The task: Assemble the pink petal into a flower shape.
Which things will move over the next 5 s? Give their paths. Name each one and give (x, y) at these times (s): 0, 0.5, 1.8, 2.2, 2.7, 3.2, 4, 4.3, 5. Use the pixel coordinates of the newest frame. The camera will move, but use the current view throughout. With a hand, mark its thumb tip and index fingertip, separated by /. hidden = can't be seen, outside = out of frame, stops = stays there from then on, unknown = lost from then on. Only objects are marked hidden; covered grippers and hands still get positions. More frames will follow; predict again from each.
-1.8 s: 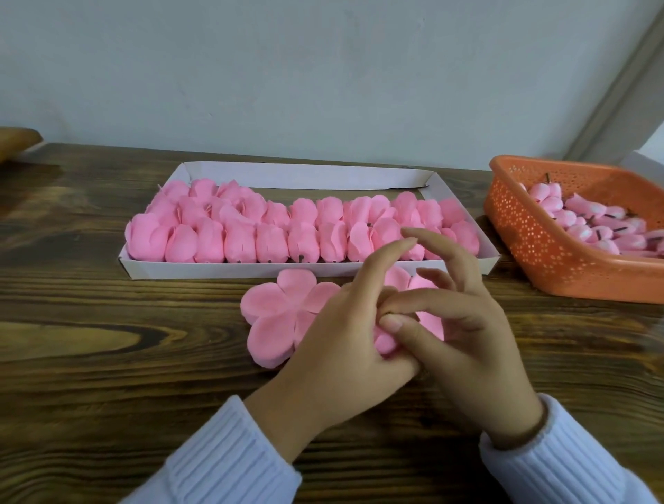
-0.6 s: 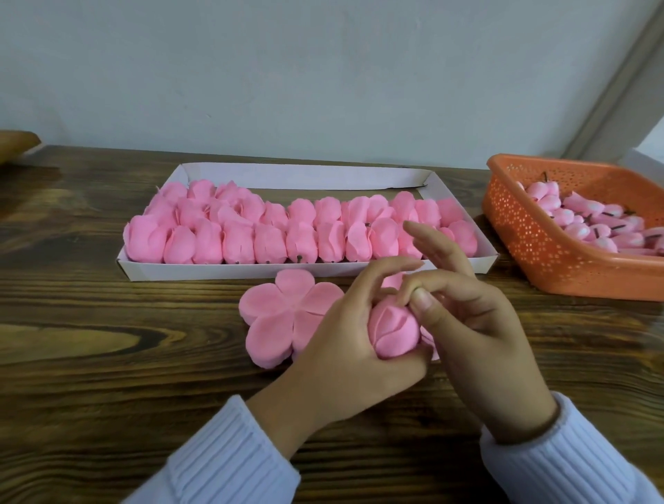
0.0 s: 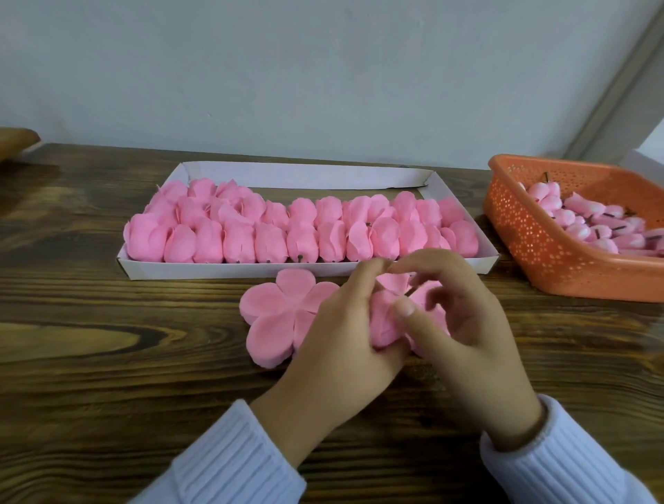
pink artificial rose: (387, 318) (393, 305) (379, 306) (395, 300) (403, 322) (382, 305) (385, 314) (392, 324) (389, 321)
left hand: (412, 332)/(402, 261) (429, 340)/(376, 217) (433, 331)/(410, 283) (437, 351)/(400, 235) (439, 367)/(449, 267) (429, 323)/(419, 298) (429, 361)/(443, 326) (435, 369)/(452, 359) (430, 344)/(444, 341)
right hand: (394, 299)/(384, 273) (400, 302)/(394, 284) (386, 309)/(340, 287) (390, 290)/(336, 283) (397, 337)/(364, 311) (375, 293)/(343, 289) (414, 309)/(403, 295) (422, 311)/(410, 315) (431, 329)/(420, 331)

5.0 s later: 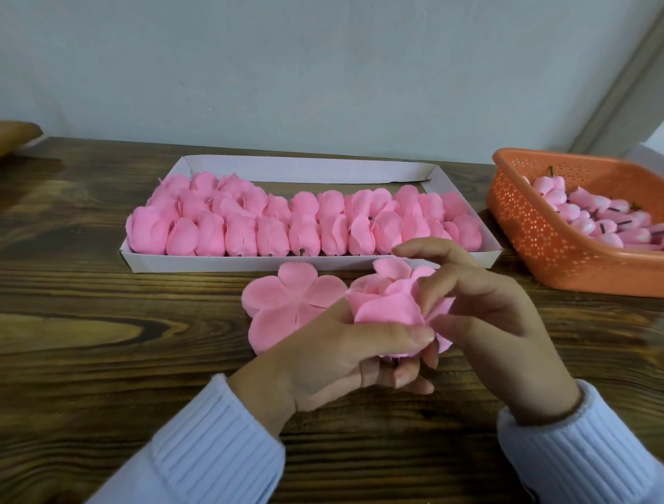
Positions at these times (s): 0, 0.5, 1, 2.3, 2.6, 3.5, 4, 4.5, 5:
pink artificial rose: (390, 314) (396, 311) (390, 302) (390, 298) (386, 297) stops
left hand: (431, 337)/(445, 334) (444, 362)/(448, 324) (439, 347)/(445, 308) (452, 350)/(441, 291) (445, 348)/(432, 293) (435, 342)/(427, 281) (425, 338)/(412, 272) (437, 336)/(428, 286) (425, 339)/(411, 302)
right hand: (432, 322)/(421, 323) (429, 303)/(413, 257) (419, 303)/(409, 279) (417, 298)/(416, 298) (415, 291)/(416, 296) (423, 282)/(425, 285) (420, 296)/(414, 283) (429, 290)/(417, 283) (405, 292)/(408, 272)

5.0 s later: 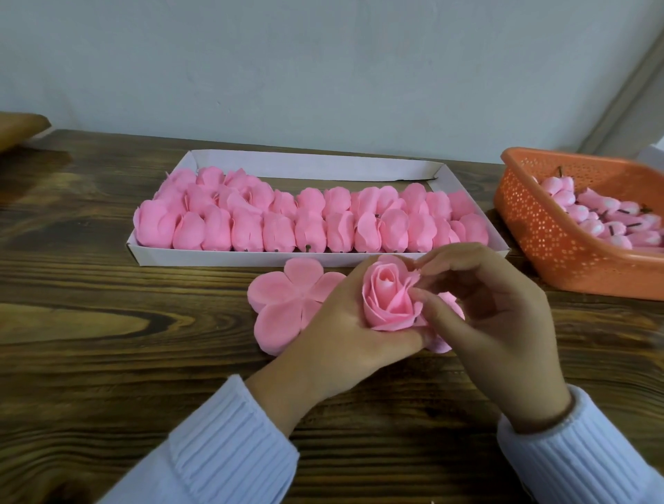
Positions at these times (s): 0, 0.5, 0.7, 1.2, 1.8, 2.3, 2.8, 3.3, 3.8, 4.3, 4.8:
pink artificial rose: (390, 294) (390, 291) (389, 291) (398, 300) (381, 290) (381, 292) (374, 284) (387, 295) (378, 289) (376, 292) (396, 311)
left hand: (433, 337)/(419, 300) (441, 341)/(429, 279) (432, 336)/(425, 266) (437, 329)/(431, 276) (438, 307)/(425, 279) (436, 308)/(419, 279) (436, 299)/(428, 278) (448, 314)/(435, 283) (442, 306)/(406, 259) (430, 298)/(418, 287) (434, 308)/(428, 284)
right hand: (414, 290)/(418, 270) (434, 311)/(416, 305) (439, 314)/(411, 298) (437, 286)/(421, 242) (381, 308)/(382, 350) (388, 295)/(351, 305) (396, 300)/(347, 271) (387, 297)/(344, 272) (383, 296)/(344, 266) (410, 300)/(357, 275) (375, 317)/(357, 282)

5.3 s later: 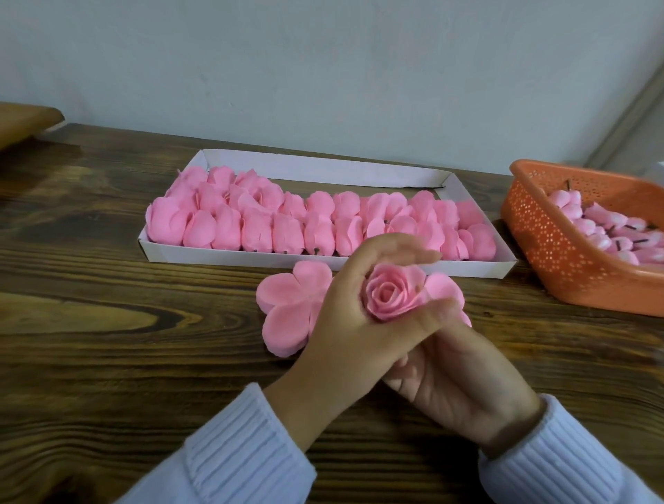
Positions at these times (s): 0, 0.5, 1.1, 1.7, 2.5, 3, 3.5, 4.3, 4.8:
pink artificial rose: (394, 291) (375, 288) (375, 292) (387, 291) (386, 287) (390, 288) (382, 286) (374, 286) (374, 287)
left hand: (452, 303)/(433, 249) (436, 281)/(444, 268) (437, 295)/(429, 302) (453, 328)/(427, 247) (428, 317)/(420, 273) (425, 324)/(416, 273) (435, 309)/(433, 290) (420, 271)/(423, 244) (426, 291)/(429, 276)
right hand: (403, 282)/(362, 295) (396, 283)/(360, 295) (400, 288)/(361, 297) (397, 288)/(360, 274) (408, 298)/(404, 275) (405, 304)/(402, 304) (434, 290)/(434, 260) (400, 294)/(362, 299) (393, 314)/(361, 274)

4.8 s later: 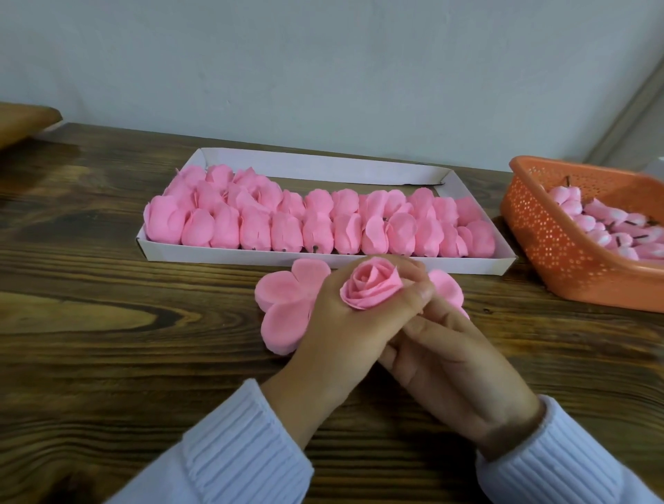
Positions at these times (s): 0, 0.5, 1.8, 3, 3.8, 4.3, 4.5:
left hand: (424, 288)/(427, 273) (437, 293)/(442, 279) (433, 296)/(442, 288) (429, 284)/(435, 270) (430, 286)/(448, 281) (422, 280)/(441, 268) (435, 290)/(447, 276)
right hand: (390, 311)/(358, 272) (389, 302)/(351, 279) (397, 305)/(365, 276) (397, 285)/(357, 290) (399, 304)/(362, 276) (392, 300)/(360, 277) (391, 297)/(361, 298)

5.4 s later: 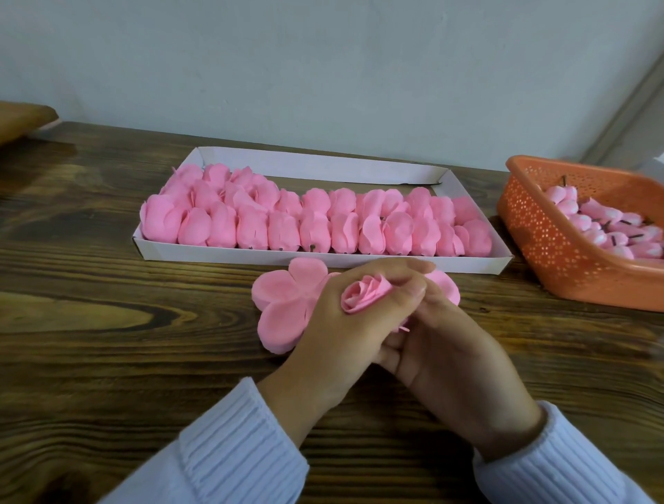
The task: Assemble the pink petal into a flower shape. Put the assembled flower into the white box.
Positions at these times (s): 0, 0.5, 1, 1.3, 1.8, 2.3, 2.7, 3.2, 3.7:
pink artificial rose: (368, 295) (368, 298) (382, 281) (400, 267) (283, 84) (284, 151) (270, 169) (269, 173) (260, 176)
left hand: (426, 286)/(439, 274) (423, 281)/(438, 285) (425, 281)/(422, 266) (420, 277)/(395, 215) (290, 78)/(301, 75) (283, 160)/(286, 165) (274, 167)/(270, 158) (273, 172)/(270, 173) (263, 173)/(259, 184)
right hand: (398, 300)/(361, 277) (394, 295)/(359, 280) (404, 301)/(380, 265) (416, 294)/(414, 271) (402, 303)/(398, 279) (408, 303)/(388, 290) (392, 305)/(385, 297) (393, 314)/(380, 302) (398, 309)/(383, 295)

